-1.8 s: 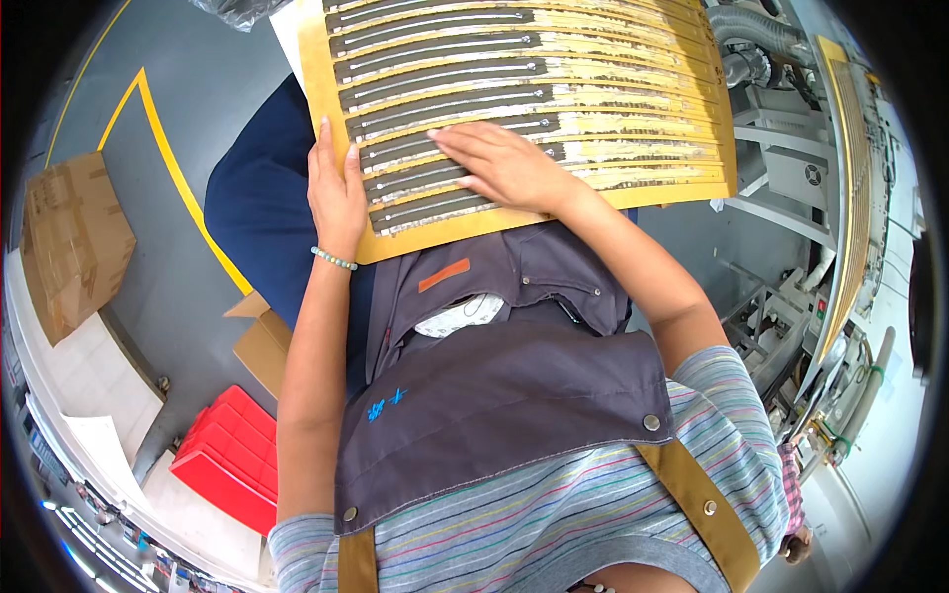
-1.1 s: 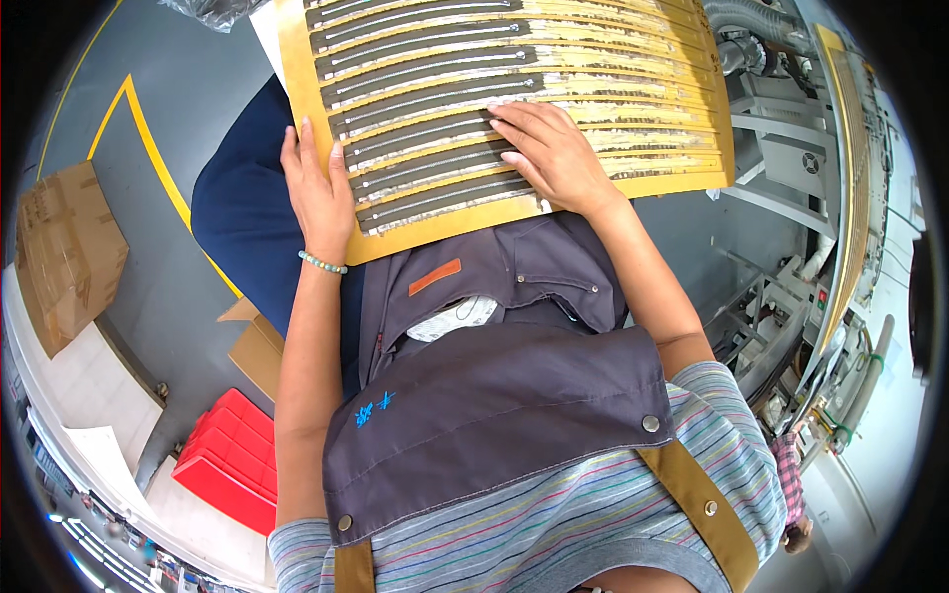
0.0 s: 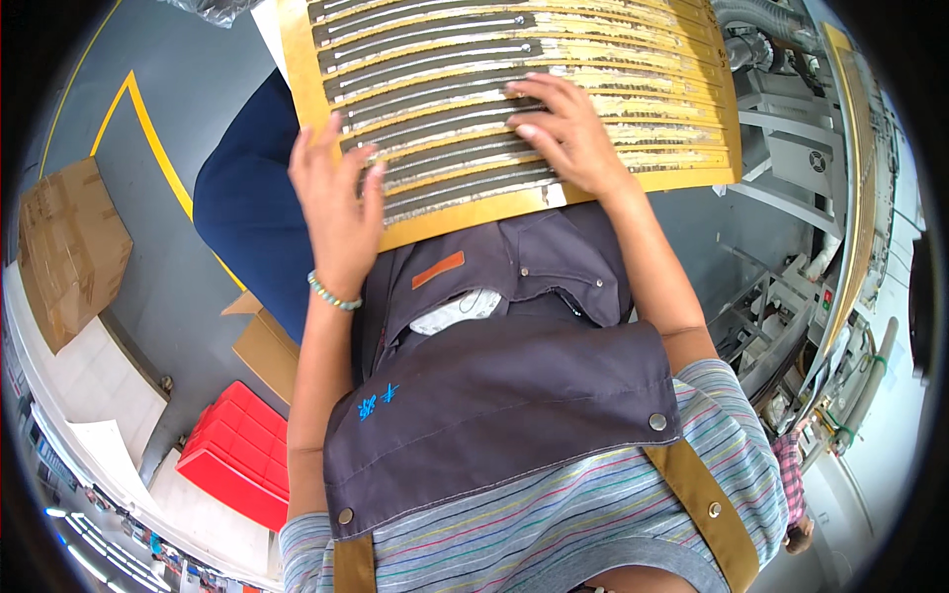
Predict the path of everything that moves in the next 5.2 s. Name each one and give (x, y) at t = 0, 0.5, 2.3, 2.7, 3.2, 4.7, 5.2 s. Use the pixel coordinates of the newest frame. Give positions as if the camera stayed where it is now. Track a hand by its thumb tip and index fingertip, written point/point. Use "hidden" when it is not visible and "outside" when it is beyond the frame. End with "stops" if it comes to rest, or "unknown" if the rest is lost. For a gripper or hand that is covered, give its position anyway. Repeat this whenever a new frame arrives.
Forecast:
left hand: (377, 166)/(376, 146) (313, 145)/(328, 138) (390, 185)/(379, 184) (360, 173)/(347, 161) (360, 173)/(345, 159) (363, 167)/(330, 158) (323, 156)/(323, 149)
right hand: (524, 130)/(516, 115) (482, 188)/(459, 154) (451, 210)/(431, 170) (436, 212)/(417, 169) (432, 212)/(408, 169) (406, 218)/(378, 170) (532, 213)/(507, 180)

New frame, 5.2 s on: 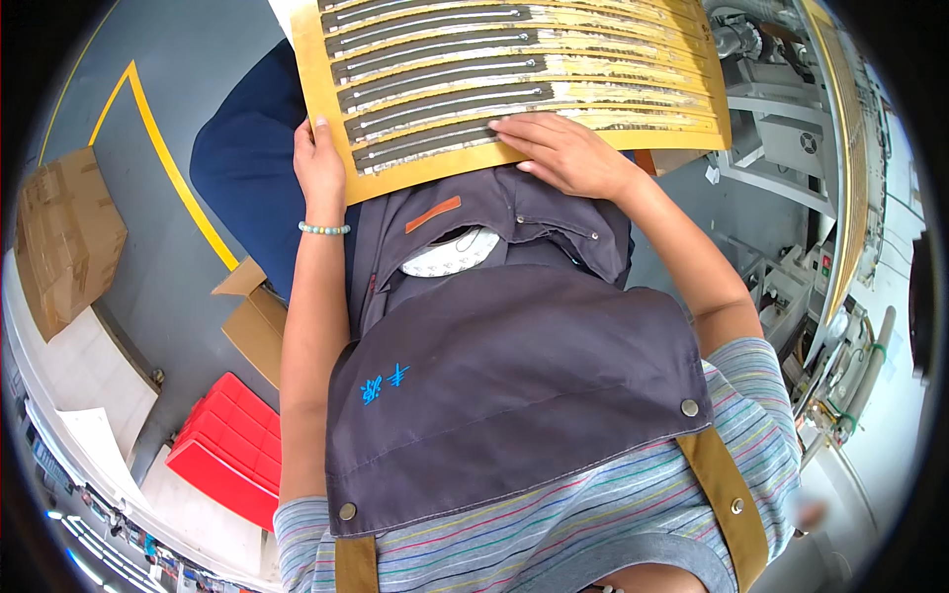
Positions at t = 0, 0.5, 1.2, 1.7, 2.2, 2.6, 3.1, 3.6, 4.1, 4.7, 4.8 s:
yellow slotted template board: (522, 37) (528, 36) (530, 56) (513, 41) (505, 51) (508, 47) (506, 45) (505, 47) (504, 49) (501, 48) (503, 34)
left hand: (321, 117)/(321, 113) (310, 104)/(326, 116) (302, 108)/(329, 111) (270, 29)/(274, 48) (278, 22)/(286, 48) stops
right hand: (526, 164)/(500, 131) (427, 190)/(388, 155) (401, 204)/(374, 175) (528, 125)/(512, 93) (476, 94)/(457, 54) (393, 105)/(376, 67) (399, 76)/(384, 43) (460, 33)/(456, 0) (525, 1)/outside (512, 4)/outside (512, 7)/outside

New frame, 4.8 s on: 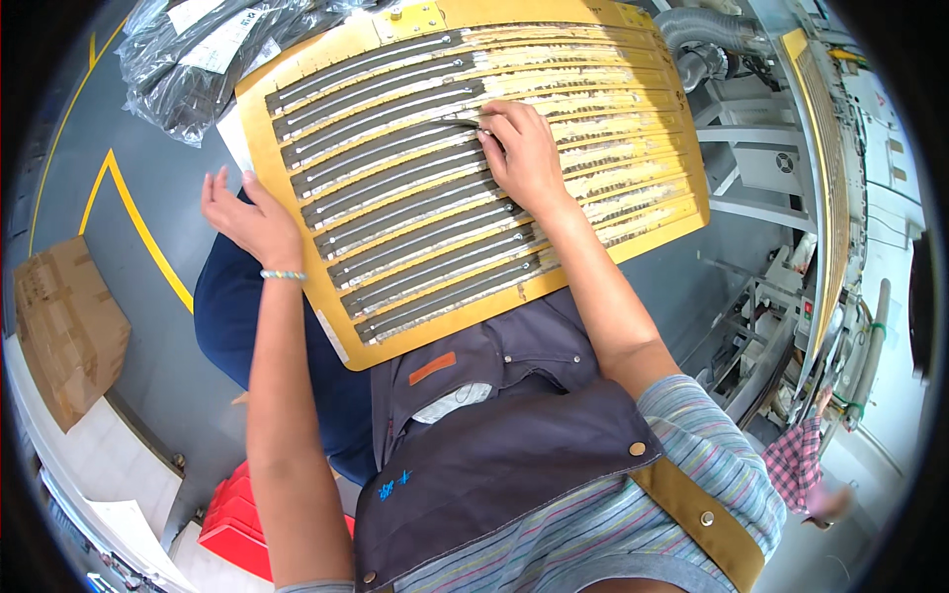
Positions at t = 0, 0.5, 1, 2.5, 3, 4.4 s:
left hand: (245, 174)/(228, 169) (430, 184)/(425, 147) (420, 180)/(401, 151) (460, 171)/(453, 134) (472, 169)/(475, 132) (461, 150)/(481, 127)
right hand: (484, 135)/(485, 122) (477, 120)/(484, 118) (480, 110)/(488, 115) (487, 111)/(491, 112) (486, 114)/(492, 115) (508, 120)/(513, 120)

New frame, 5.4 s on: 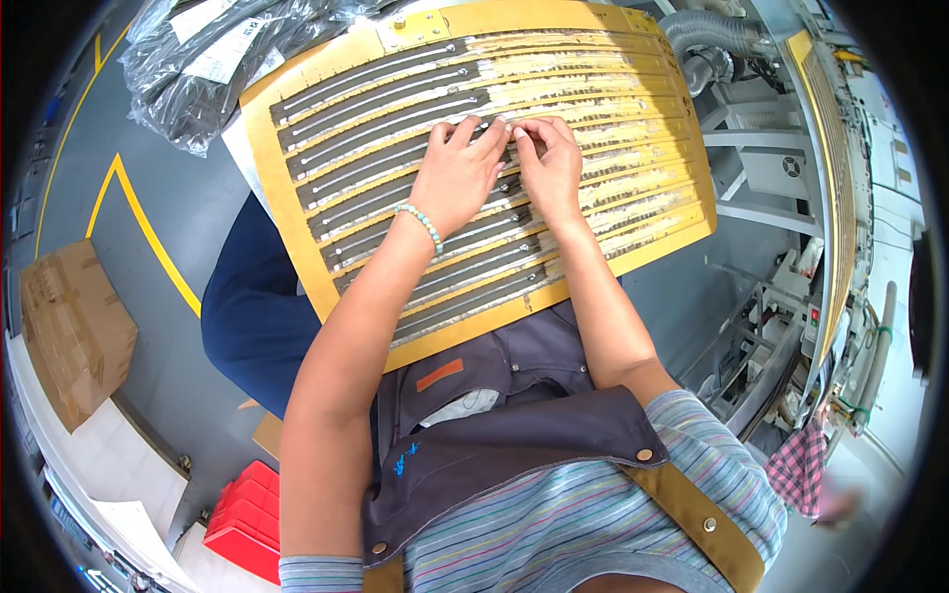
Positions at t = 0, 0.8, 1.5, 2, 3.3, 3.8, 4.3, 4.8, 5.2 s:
yellow slotted template board: (485, 162) (485, 162) (479, 167) (469, 164) (456, 154) (465, 157) (459, 158) stops
left hand: (501, 166)/(506, 132) (319, 233)/(317, 201) (281, 159)/(245, 179) (284, 155)/(246, 175) (289, 157)/(245, 178) (319, 155)/(247, 178) (314, 158)/(246, 181) (317, 157)/(247, 179) (286, 158)/(247, 178)
right hand: (520, 132)/(517, 127) (520, 138)/(519, 131) (477, 141)/(482, 106) (484, 131)/(489, 98) (435, 146)/(422, 122) (367, 117)/(356, 87) (447, 82)/(441, 60) (306, 150)/(296, 116) (366, 165)/(352, 144)

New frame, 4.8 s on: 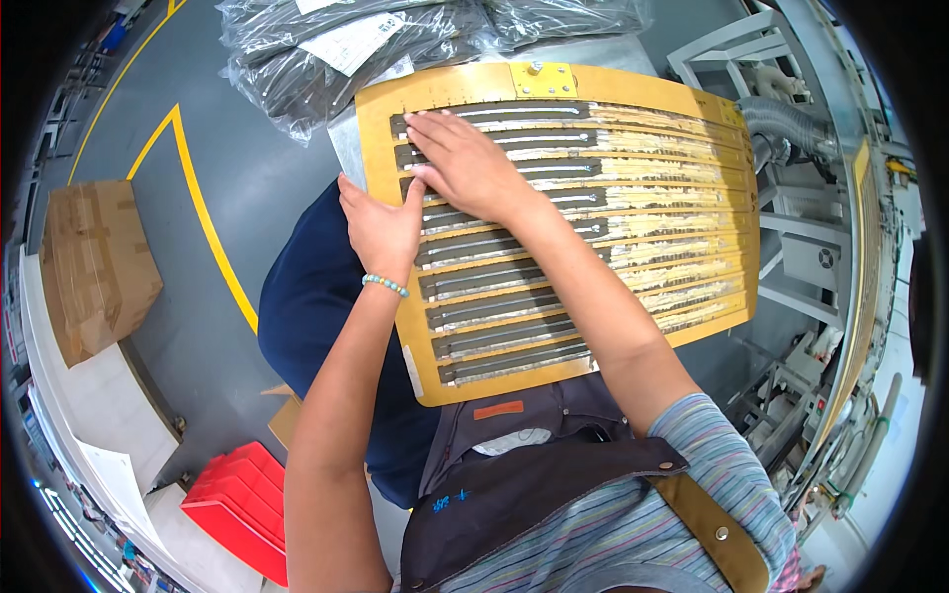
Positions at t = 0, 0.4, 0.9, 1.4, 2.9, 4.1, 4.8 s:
left hand: (423, 178)/(340, 179) (392, 171)/(340, 177) (381, 173)/(338, 178) (382, 168)/(341, 172) (399, 124)/(384, 139) (424, 124)/(425, 124) (410, 188)/(399, 177)
right hand: (417, 170)/(412, 131) (481, 206)/(471, 181) (504, 278)/(495, 250) (503, 270)/(496, 247) (407, 148)/(403, 126) (476, 120)/(466, 111) (631, 90)/(620, 87)

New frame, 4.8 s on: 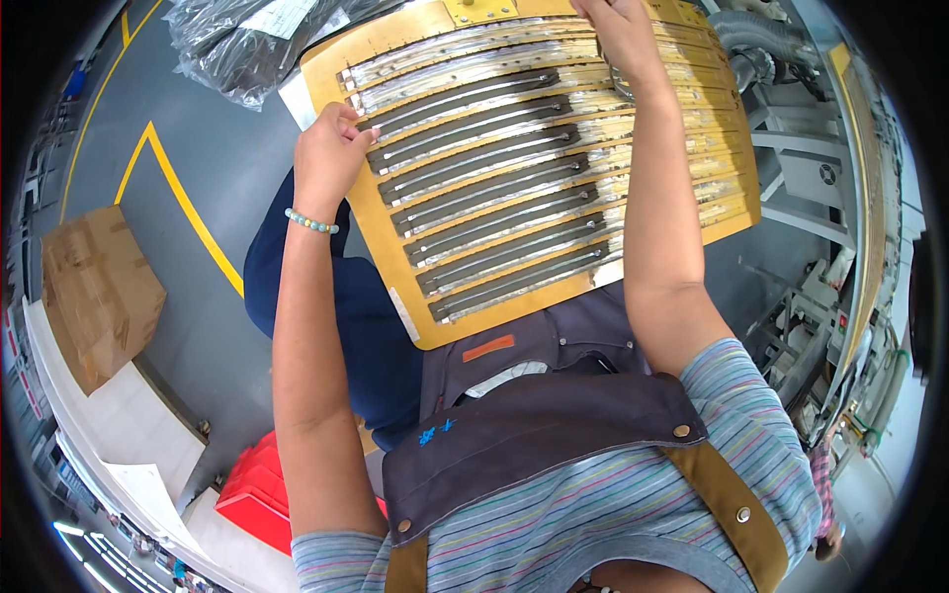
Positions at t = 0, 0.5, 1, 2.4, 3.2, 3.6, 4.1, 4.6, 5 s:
bunch of dark olive zippers: (611, 52) (537, 61) (652, 59) (768, 155) (536, 479) (569, 460) (612, 459) (741, 251) (719, 234)
left hand: (366, 133)/(355, 125) (368, 80)/(365, 63) (359, 159)/(352, 154) (333, 259)/(345, 249) (467, 436)/(476, 419) (467, 423)/(483, 408) (492, 431)/(500, 406) (432, 316)/(418, 297) (436, 298)/(424, 288)
right hand: outside outside outside (818, 120)/(810, 127) (558, 562)/(552, 548) (591, 553)/(587, 541) (672, 541)/(649, 539) (755, 225)/(719, 216) (740, 197)/(710, 196)

